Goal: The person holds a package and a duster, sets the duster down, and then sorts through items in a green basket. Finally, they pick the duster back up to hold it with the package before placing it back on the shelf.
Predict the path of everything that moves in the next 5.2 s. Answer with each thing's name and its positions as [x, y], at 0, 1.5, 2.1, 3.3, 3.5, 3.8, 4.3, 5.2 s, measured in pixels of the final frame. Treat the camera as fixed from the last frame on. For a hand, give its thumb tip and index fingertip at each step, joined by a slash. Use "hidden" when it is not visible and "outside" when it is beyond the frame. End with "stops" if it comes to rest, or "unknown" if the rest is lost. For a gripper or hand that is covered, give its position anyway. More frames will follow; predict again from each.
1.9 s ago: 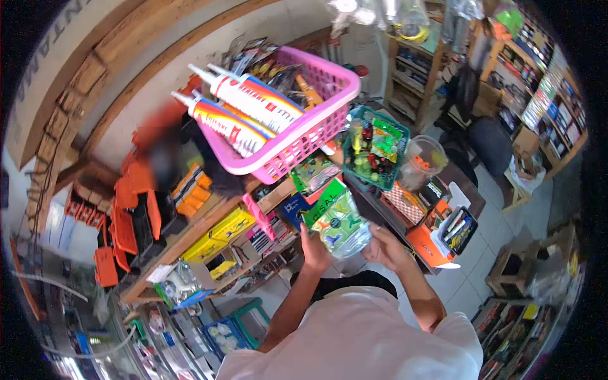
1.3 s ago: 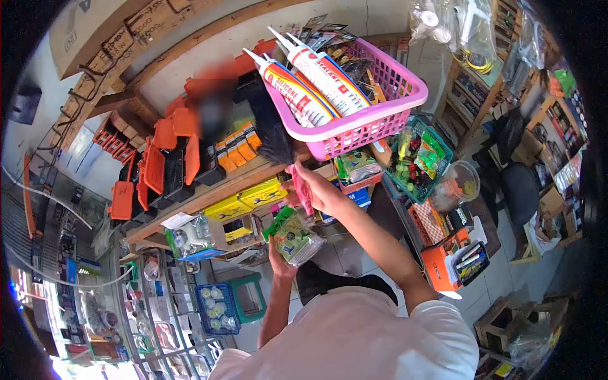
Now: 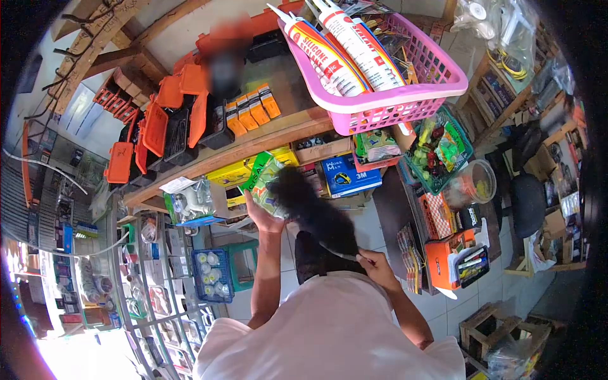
black feather duster with pink handle: [319, 217] [322, 207] [314, 213] [309, 214] [309, 217] [310, 231] [327, 185] [282, 242]
green-header packet of blue and yellow items: [266, 184] [276, 191] [276, 204] [278, 178] [279, 173] [282, 184] [301, 220] hidden
left hand: [244, 189]/[267, 172] [256, 190]/[274, 177] [262, 193]/[282, 180] [257, 193]/[281, 179] [256, 195]/[277, 180] [253, 197]/[273, 180] [273, 211]/[295, 201] unknown
right hand: [358, 258]/[356, 249] [360, 254]/[359, 247] [360, 254]/[358, 246] [363, 250]/[361, 243] [361, 256]/[359, 248] [366, 256]/[364, 249] [352, 250]/[362, 230] [342, 271]/[340, 252]

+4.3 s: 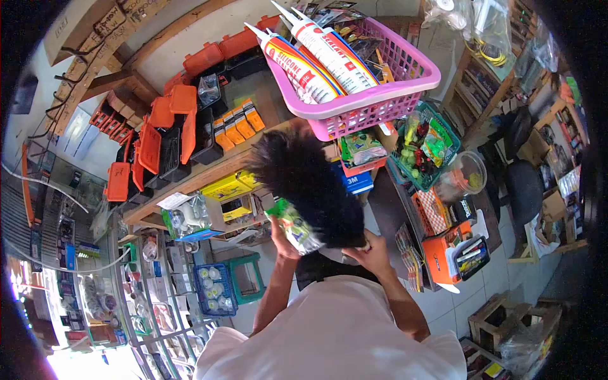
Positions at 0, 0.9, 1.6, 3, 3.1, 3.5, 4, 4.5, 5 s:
black feather duster with pink handle: [313, 190] [274, 248] [310, 233] [308, 233] [321, 217] [305, 241] [304, 242] [308, 239] [298, 245]
green-header packet of blue and yellow items: [293, 226] hidden hidden [262, 226] [272, 222] [285, 192] [291, 196] [292, 196] [275, 200]
right hand: [343, 251]/[352, 232] [334, 272]/[331, 254] [358, 267]/[366, 274] [356, 260]/[367, 271] [359, 254]/[366, 268] [357, 263]/[368, 274] [361, 266]/[372, 277] [366, 263]/[374, 274] [352, 269]/[364, 282]

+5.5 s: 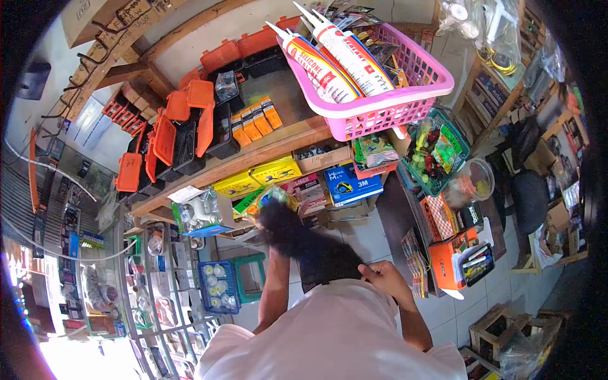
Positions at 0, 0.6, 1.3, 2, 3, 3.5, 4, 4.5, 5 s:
black feather duster with pink handle: [310, 245] [322, 231] [314, 225] [319, 225] [306, 245] [312, 235] [301, 135] [298, 118] [294, 118]
green-header packet of blue and yellow items: [264, 201] [262, 214] [271, 225] [288, 232] [269, 205] [260, 214] [278, 217] [288, 219] [304, 224]
left hand: [245, 213]/[276, 188] [278, 210]/[282, 193] [267, 217]/[288, 201] [271, 216]/[297, 205] [262, 214]/[277, 199] [261, 209]/[277, 191] [266, 212]/[286, 200] [280, 213]/[293, 208] [290, 219]/[320, 208]
right hand: [360, 269]/[368, 280] [363, 265]/[369, 278] [364, 249]/[366, 266] [366, 248]/[368, 268] [359, 264]/[366, 279] [357, 262]/[364, 278] [344, 195]/[335, 208] [315, 159]/[313, 146] [309, 147]/[306, 142]

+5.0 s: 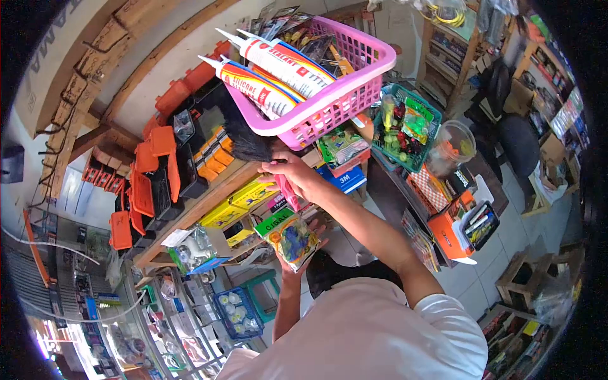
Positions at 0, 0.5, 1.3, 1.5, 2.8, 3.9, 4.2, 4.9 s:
green-header packet of blue and yellow items: [290, 237] [311, 228] [341, 140] [338, 138] [329, 143] [338, 146] stops
left hand: [275, 236]/[301, 218] [297, 224]/[322, 208] [326, 159]/[333, 148] [327, 159]/[328, 151] [336, 169]/[331, 156] [336, 177]/[325, 164] [331, 192]/[325, 180] [339, 199]/[338, 192]
right hand: [267, 166]/[266, 160] [345, 232]/[340, 238] [356, 143]/[356, 139] [352, 142]/[351, 138] [335, 153]/[332, 135] [353, 158]/[351, 142] [411, 133]/[399, 134] [408, 140]/[402, 141]

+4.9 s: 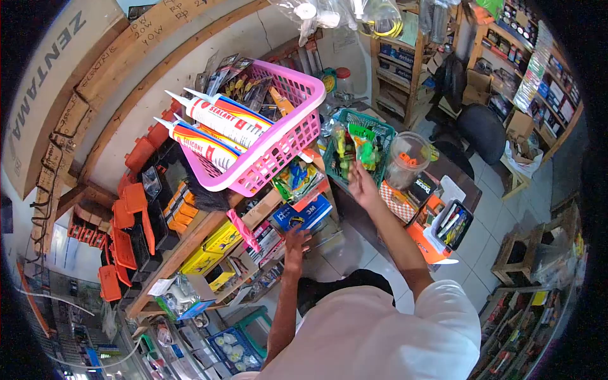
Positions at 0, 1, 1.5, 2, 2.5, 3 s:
black feather duster with pink handle: [207, 195] [207, 195] [238, 218] [310, 263] [311, 250] [310, 259]
green-header packet of green items: [363, 147] [284, 261] [269, 266] [261, 253] [258, 259] [255, 261]
left hand: [300, 233]/[299, 226] [275, 260]/[285, 248] [260, 262]/[270, 251] [258, 256]/[265, 247] [252, 260]/[259, 249] [247, 264]/[257, 252]
right hand: [360, 163]/[355, 165] [261, 223]/[258, 226] [280, 256]/[274, 251] [356, 280]/[349, 273] stops

